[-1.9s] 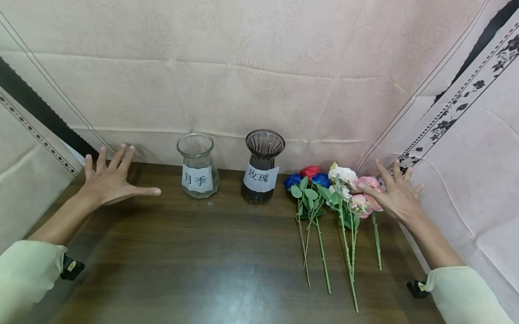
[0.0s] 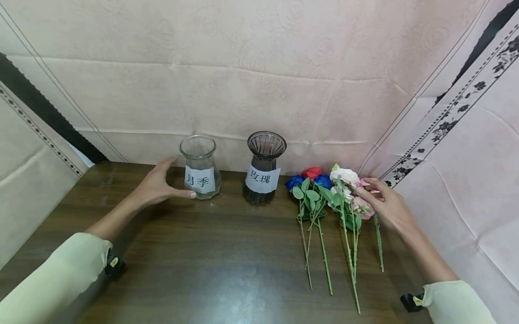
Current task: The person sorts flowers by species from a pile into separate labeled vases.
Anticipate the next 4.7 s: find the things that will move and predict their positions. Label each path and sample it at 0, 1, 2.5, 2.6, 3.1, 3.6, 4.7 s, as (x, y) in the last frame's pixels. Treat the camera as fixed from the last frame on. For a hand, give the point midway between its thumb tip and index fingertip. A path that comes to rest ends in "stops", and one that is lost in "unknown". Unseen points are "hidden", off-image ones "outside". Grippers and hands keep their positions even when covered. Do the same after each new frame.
cream-white rose stem: (342, 203) (342, 203) (341, 203) (342, 202) (341, 201) (341, 200) (356, 184)
left hand: (183, 173) (199, 177) stops
right hand: (357, 184) (350, 198) (339, 236) (338, 235) (333, 232) (331, 235) (339, 202)

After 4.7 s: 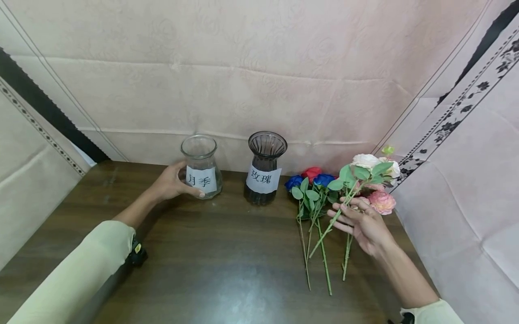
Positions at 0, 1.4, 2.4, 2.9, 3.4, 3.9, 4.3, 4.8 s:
cream-white rose stem: (357, 184) (368, 163) (355, 146) (342, 141) (325, 132) (290, 128) (269, 132) (249, 129)
right hand: (340, 202) (331, 166) (311, 143) (296, 135) (278, 126) (247, 128) (234, 134) (220, 135)

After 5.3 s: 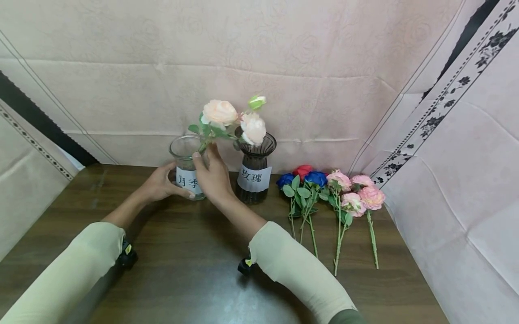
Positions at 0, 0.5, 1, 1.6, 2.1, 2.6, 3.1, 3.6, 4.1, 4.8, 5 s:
right hand: (201, 144) (206, 165) (219, 180) (243, 190) (264, 193) (279, 193) (291, 193) (301, 192) (317, 194) (342, 202) (346, 208)

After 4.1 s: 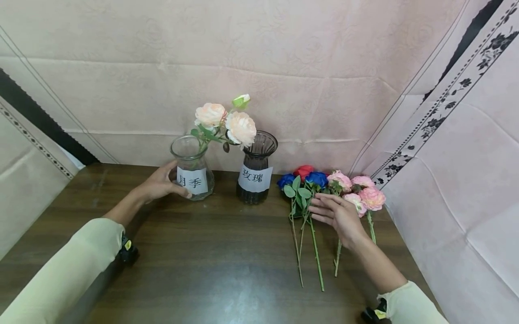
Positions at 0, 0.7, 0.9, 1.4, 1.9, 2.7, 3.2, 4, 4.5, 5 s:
pink rose stem with two wide blooms: (345, 203) (345, 203) (345, 203) (345, 203) (345, 203) (342, 209) (339, 205) (338, 197) (347, 186) (345, 175)
right hand: (318, 195) (343, 203) (347, 208) (354, 219) (346, 232) (331, 232) (326, 226) (326, 215) (326, 205) (319, 194)

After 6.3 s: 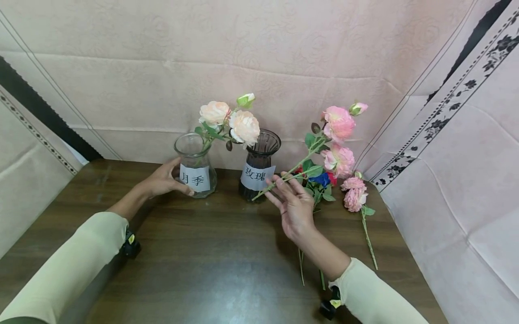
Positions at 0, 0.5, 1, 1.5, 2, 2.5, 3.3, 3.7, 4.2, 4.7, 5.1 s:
pink rose stem with two wide blooms: (313, 157) (287, 146) (264, 134) (257, 122) (257, 120) (259, 119) (196, 138) (179, 136) (165, 144) stops
right hand: (277, 176) (252, 172) (233, 161) (223, 146) (219, 132) (219, 130) (200, 148) (197, 152) (197, 152) (217, 169) (231, 179)

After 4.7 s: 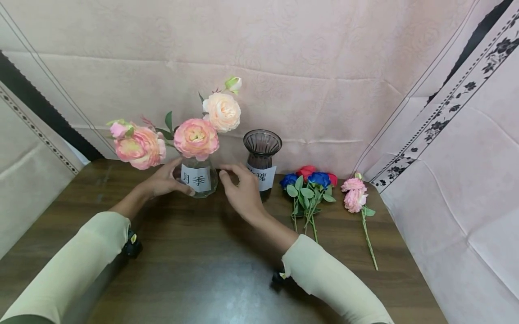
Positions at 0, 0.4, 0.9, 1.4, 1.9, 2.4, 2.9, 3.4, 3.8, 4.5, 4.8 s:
right hand: (218, 169) (231, 179) (251, 186) (278, 186) (300, 190) (324, 194) (349, 200) (364, 212) (369, 222) (355, 224) (354, 223)

